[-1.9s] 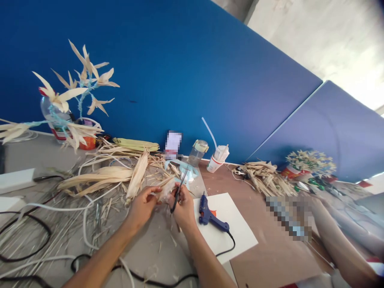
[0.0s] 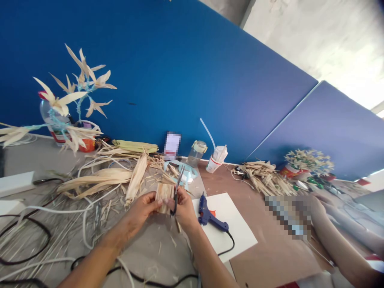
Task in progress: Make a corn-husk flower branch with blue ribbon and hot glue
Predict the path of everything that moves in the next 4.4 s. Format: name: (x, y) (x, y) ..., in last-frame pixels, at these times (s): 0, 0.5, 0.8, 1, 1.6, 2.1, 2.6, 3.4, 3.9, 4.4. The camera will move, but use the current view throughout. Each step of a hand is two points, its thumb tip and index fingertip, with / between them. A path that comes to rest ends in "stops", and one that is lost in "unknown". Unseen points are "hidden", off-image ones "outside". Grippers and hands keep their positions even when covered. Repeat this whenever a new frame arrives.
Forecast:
black-handled scissors: (177, 190) (181, 189) (176, 190) (176, 190) (177, 190) (176, 194) (156, 211) (174, 194) (179, 191) (170, 199)
small corn husk piece: (165, 197) (163, 195) (160, 197) (159, 199) (158, 200) (142, 191) (134, 187) (160, 204) (156, 206) (157, 217)
left hand: (165, 200)/(168, 198) (161, 194)/(165, 191) (156, 190)/(162, 187) (157, 189)/(165, 188) (164, 198)/(164, 193) (151, 187)/(150, 184) (143, 183)/(142, 180) (166, 207)/(163, 208) (156, 192)/(153, 188) (161, 197)/(160, 189)
right hand: (165, 200)/(166, 190) (171, 196)/(174, 186) (166, 199)/(168, 189) (165, 199)/(168, 189) (165, 200)/(170, 189) (166, 201)/(167, 190) (153, 218)/(155, 201) (168, 202)/(169, 189) (171, 199)/(173, 185) (165, 206)/(163, 194)

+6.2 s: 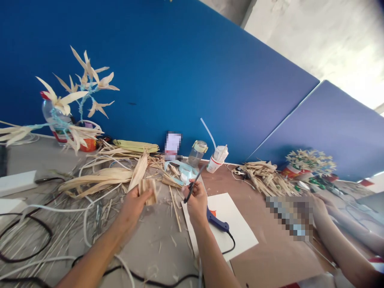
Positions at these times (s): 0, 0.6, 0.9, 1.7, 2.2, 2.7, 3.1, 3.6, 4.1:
black-handled scissors: (193, 185) (178, 190) (177, 191) (173, 195) (179, 191) (183, 189) (175, 192) (184, 188) (175, 196)
small corn husk piece: hidden (158, 194) (157, 191) (148, 186) (159, 197) (162, 200) (157, 200) (156, 204) (160, 213)
right hand: (184, 187)/(189, 181) (167, 196)/(174, 186) (167, 198)/(173, 188) (165, 201)/(165, 192) (168, 199)/(171, 184) (174, 192)/(178, 185) (169, 196)/(172, 188) (173, 193)/(178, 184) (171, 197)/(171, 187)

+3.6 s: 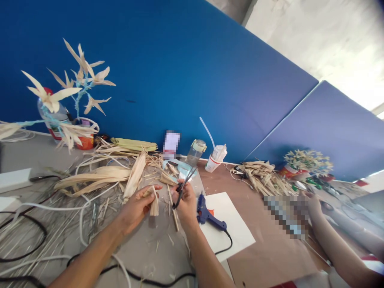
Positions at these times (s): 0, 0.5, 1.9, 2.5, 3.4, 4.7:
black-handled scissors: (182, 187) (174, 195) (164, 203) (162, 207) (163, 204) (164, 199)
small corn husk piece: (154, 202) (158, 212) (146, 193) (147, 194) (145, 193) (154, 199)
left hand: (159, 194)/(161, 187) (166, 203)/(171, 196) (146, 184)/(144, 181) (148, 184)/(147, 183) (149, 184)/(146, 182) (154, 189)/(153, 186)
right hand: (171, 192)/(176, 183) (169, 196)/(170, 186) (158, 212)/(158, 203) (154, 216)/(157, 208) (158, 212)/(159, 208) (156, 206)/(159, 194)

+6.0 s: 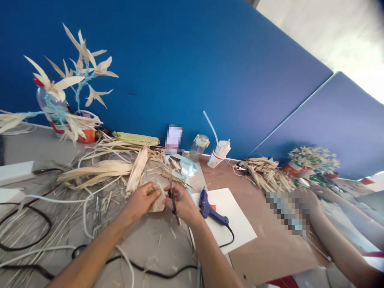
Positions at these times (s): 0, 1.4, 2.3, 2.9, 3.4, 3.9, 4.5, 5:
black-handled scissors: (172, 193) (169, 195) (167, 195) (168, 197) (170, 203) stops
small corn husk piece: (158, 199) (148, 191) (148, 189) (148, 190) (148, 186) (148, 187) (148, 189) (148, 190)
left hand: (162, 192)/(159, 193) (152, 181)/(151, 179) (149, 178)/(148, 176) (150, 178)/(149, 180) (147, 175)/(143, 174) (148, 177)/(145, 174) (147, 177)/(148, 176) (143, 177)/(147, 174)
right hand: (163, 202)/(166, 192) (163, 203)/(163, 189) (161, 202)/(161, 188) (159, 204)/(161, 193) (162, 214)/(163, 206) (159, 218)/(161, 210) stops

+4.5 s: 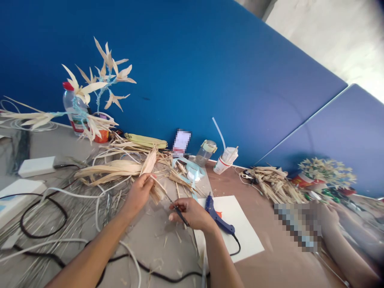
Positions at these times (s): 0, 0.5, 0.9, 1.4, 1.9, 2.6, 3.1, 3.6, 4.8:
black-handled scissors: (174, 206) (175, 206) (174, 207) (174, 207) (177, 196) (185, 192) (191, 188) (190, 187) (187, 188)
small corn husk piece: (157, 190) (156, 191) (155, 192) (156, 192) (161, 202) (166, 195) (166, 195) (175, 198) (175, 196)
left hand: (156, 179)/(157, 177) (153, 178)/(156, 176) (152, 178)/(156, 176) (151, 177)/(154, 175) (163, 187)/(164, 183) (166, 188)/(167, 179) (165, 185)/(164, 185) (175, 201)/(175, 202) (176, 197)/(174, 201)
right hand: (167, 218)/(169, 213) (167, 218)/(170, 214) (168, 217)/(171, 216) (167, 217)/(170, 215) (169, 201)/(172, 187) (178, 199)/(179, 189) (179, 193)/(183, 183) (181, 190)/(185, 182) (177, 193)/(183, 184)

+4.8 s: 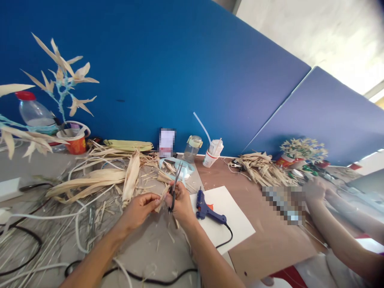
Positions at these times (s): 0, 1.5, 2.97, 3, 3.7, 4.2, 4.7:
black-handled scissors: (174, 188) (157, 201) (158, 201) (158, 201) (159, 200) (160, 199) (167, 197)
small corn husk piece: (162, 199) (151, 192) (154, 191) (154, 191) (153, 188) stops
left hand: (163, 200)/(163, 204) (153, 191)/(152, 195) (155, 193)/(155, 196) (155, 193)/(155, 196) (154, 191)/(154, 195) (154, 191)/(154, 195) (150, 190)/(150, 194)
right hand: (164, 195)/(170, 184) (150, 207)/(151, 201) unknown

